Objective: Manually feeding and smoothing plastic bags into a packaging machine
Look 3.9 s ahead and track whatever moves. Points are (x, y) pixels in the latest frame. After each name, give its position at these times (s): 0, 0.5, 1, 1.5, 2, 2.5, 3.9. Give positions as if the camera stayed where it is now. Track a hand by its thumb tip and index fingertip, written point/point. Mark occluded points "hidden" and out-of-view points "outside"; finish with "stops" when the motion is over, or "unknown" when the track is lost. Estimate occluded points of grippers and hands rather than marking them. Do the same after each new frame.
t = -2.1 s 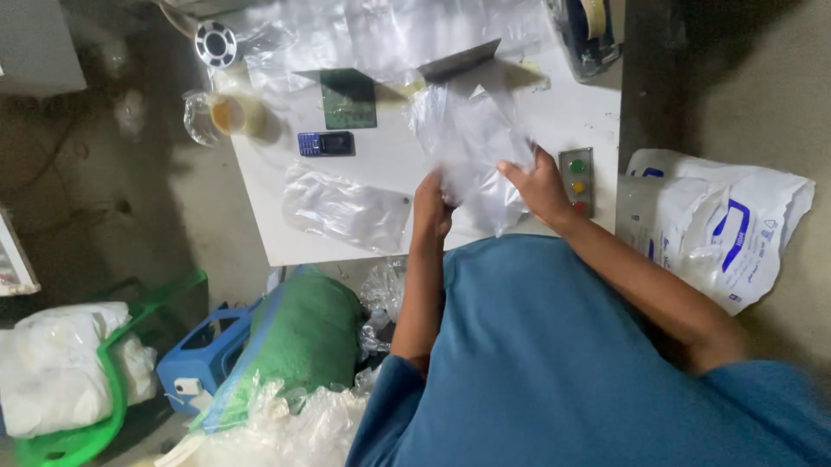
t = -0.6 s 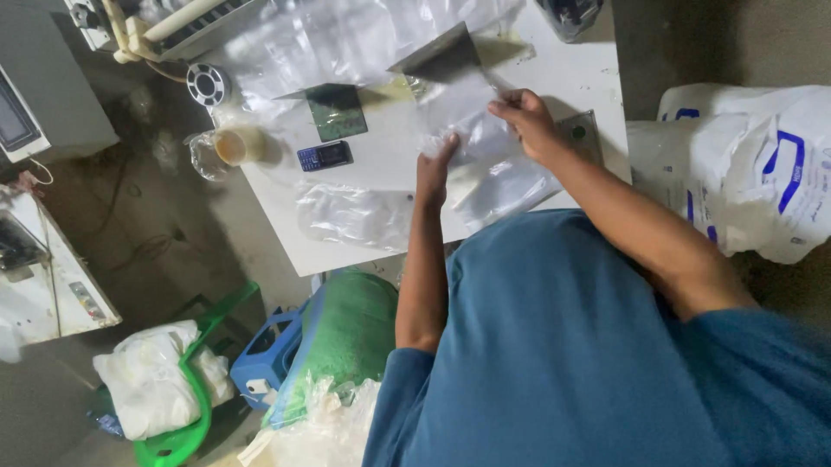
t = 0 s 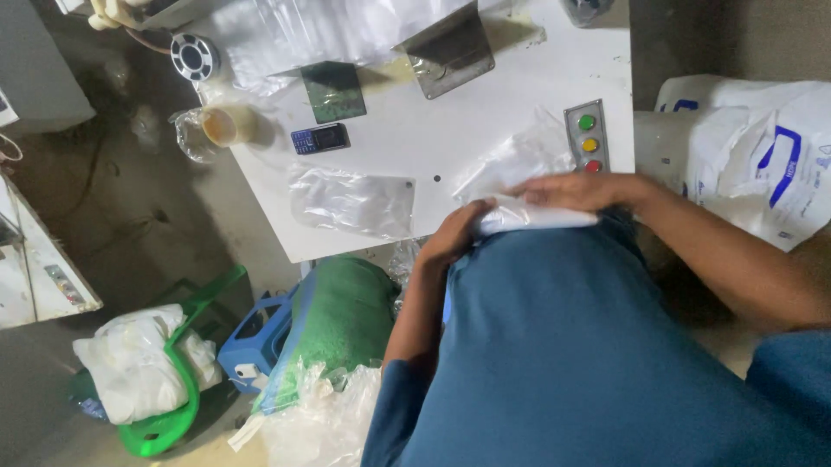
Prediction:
stack of clear plastic bags: (517, 162) (522, 175) (525, 182) (482, 144) (483, 143) (496, 159) (509, 131)
stack of clear plastic bags: (532, 215) (498, 152) (529, 97) hidden hidden hidden hidden
left hand: (498, 200)/(499, 210) (473, 163)/(438, 152) (497, 198)/(480, 173) (472, 167)/(454, 148) (499, 175)/(478, 141) (404, 195)/(404, 194) (355, 208)/(357, 207)
right hand: (539, 199)/(522, 196) (502, 151)/(532, 145) (529, 134)/(546, 109) (500, 150)/(501, 137) (481, 143)/(526, 113) (518, 136)/(537, 115) (528, 139)/(553, 104)

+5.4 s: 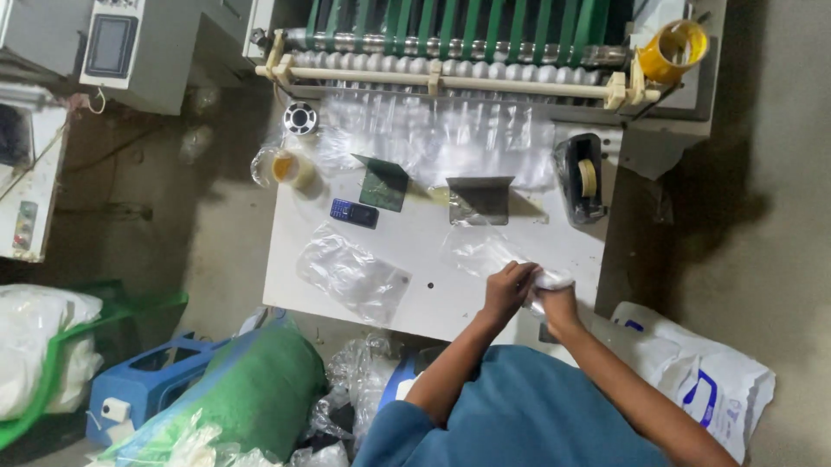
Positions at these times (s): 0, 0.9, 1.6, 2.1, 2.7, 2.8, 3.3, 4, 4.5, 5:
stack of clear plastic bags: (535, 276) (494, 299) (487, 313) (489, 308) (468, 263) (470, 262) (489, 269) (481, 282) (428, 230) (428, 230)
left hand: (538, 272)/(537, 266) (498, 279)/(507, 260) (490, 292)/(484, 286) (486, 289)/(482, 280) (461, 271)/(461, 269) (465, 271)/(465, 267) (490, 281)/(490, 276) (342, 267)/(322, 292) (327, 241)/(317, 230) (359, 228)/(353, 217)
right hand: (523, 295)/(539, 288) (510, 269)/(509, 250) (494, 305)/(493, 295) (499, 287)/(500, 278) (594, 225)/(596, 235) (603, 240)/(606, 249) (506, 271)/(507, 288) (479, 266)/(497, 269) (461, 258)/(470, 253) (505, 321)/(511, 335)

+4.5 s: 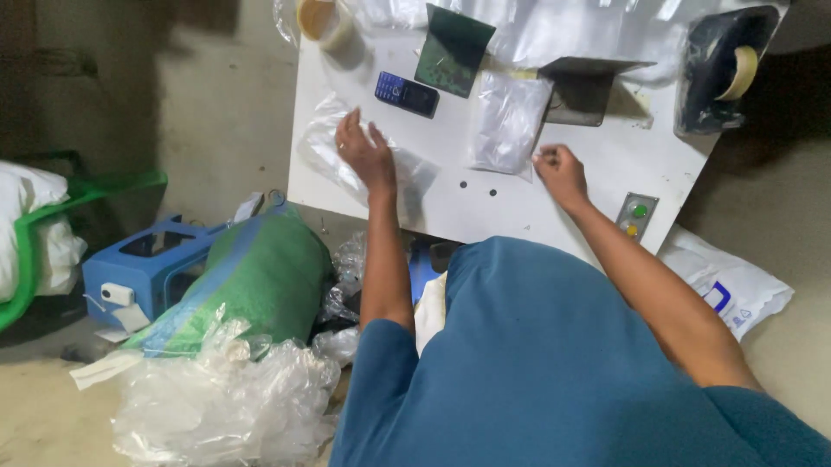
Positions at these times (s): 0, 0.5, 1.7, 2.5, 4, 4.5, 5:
stack of clear plastic bags: hidden hidden hidden hidden (588, 242) (596, 258) (568, 212)
left hand: (369, 125)/(357, 109) (410, 110)/(400, 94) (613, 461)/outside (369, 8)/(398, 43) (577, 291)/(583, 284) (625, 281)/(595, 264) (595, 227)/(579, 219)
right hand: (533, 157)/(543, 151) (570, 231)/(571, 245) (571, 223)/(569, 236) (664, 90)/(666, 87) (673, 282)/(657, 250) (655, 257)/(634, 251) (648, 245)/(654, 198)

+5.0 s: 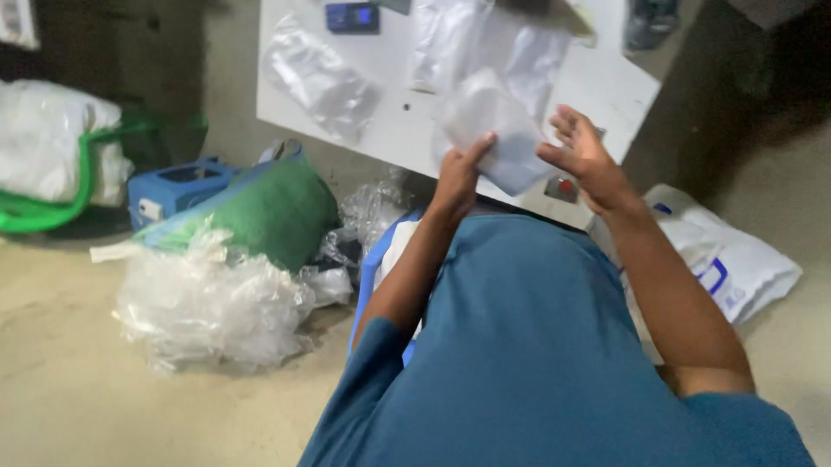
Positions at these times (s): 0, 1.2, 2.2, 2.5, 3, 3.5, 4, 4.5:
stack of clear plastic bags: (493, 134) (516, 94) (487, 109) (505, 123) (488, 133) (497, 146) hidden hidden
stack of clear plastic bags: (522, 54) (522, 54) (522, 54) (522, 54) (522, 54) (494, 57) (502, 130) (500, 149)
clear plastic wrapper bag: hidden (329, 72) (468, 139) (485, 135) (526, 151) hidden hidden hidden
left hand: (493, 134)/(492, 133) (363, 82)/(357, 87) (461, 75)/(466, 81) (499, 99)/(496, 98) (530, 118)/(536, 114) (484, 77)/(459, 86) (457, 155)/(428, 176) (471, 148)/(462, 139)
right hand: (539, 152)/(562, 109) (489, 106)/(512, 89) (477, 132)/(492, 112) (518, 102)/(522, 94) (504, 130)/(512, 128) (528, 67)/(546, 75) (536, 160)/(532, 134) (549, 139)/(533, 174)

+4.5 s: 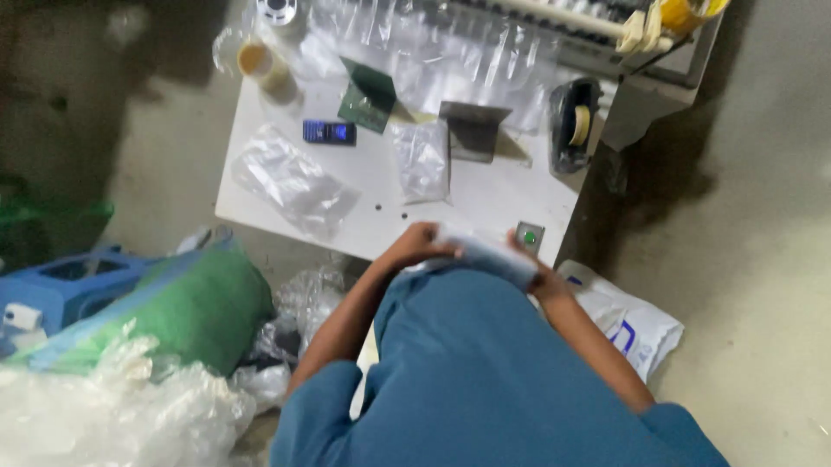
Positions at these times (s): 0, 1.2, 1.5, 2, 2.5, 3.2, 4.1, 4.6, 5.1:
stack of clear plastic bags: hidden (445, 235) (443, 234) (440, 240) (445, 244) (480, 226) (480, 225) (530, 214) (529, 255)
stack of clear plastic bags: (483, 256) (495, 187) hidden hidden hidden hidden hidden hidden hidden
clear plastic wrapper bag: hidden hidden hidden hidden hidden (327, 179) (352, 209) (463, 247) (494, 229)
left hand: (458, 256)/(446, 246) (448, 244)/(446, 227) (436, 245)/(431, 218) (438, 260)/(434, 228) (411, 249)/(409, 238) (358, 197)/(353, 196) (387, 186)/(386, 192) (487, 219)/(489, 218) (520, 226)/(516, 227)
right hand: (521, 247)/(507, 275) (498, 224)/(504, 212) (464, 238)/(476, 216) (430, 232)/(466, 234) (463, 251)/(460, 238) (487, 234)/(500, 230) (494, 226)/(501, 227) (537, 234)/(553, 219) (528, 263)/(528, 255)

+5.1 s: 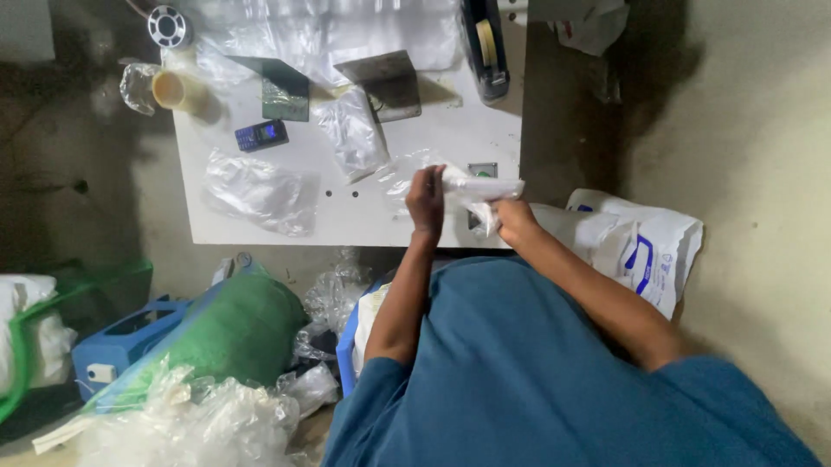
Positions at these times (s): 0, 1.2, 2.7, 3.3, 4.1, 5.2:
stack of clear plastic bags: (478, 195) (421, 187) (414, 212) (402, 160) (432, 193) (345, 112)
left hand: (442, 168)/(440, 170) (427, 206)/(426, 177) (411, 193)/(405, 190) (401, 170)/(398, 165) (412, 172)/(406, 163) (349, 135)/(318, 125)
right hand: (489, 203)/(490, 195) (435, 198)/(449, 173) (419, 191)/(422, 180) (490, 87)/(501, 98) (419, 191)/(435, 185) (351, 131)/(374, 122)

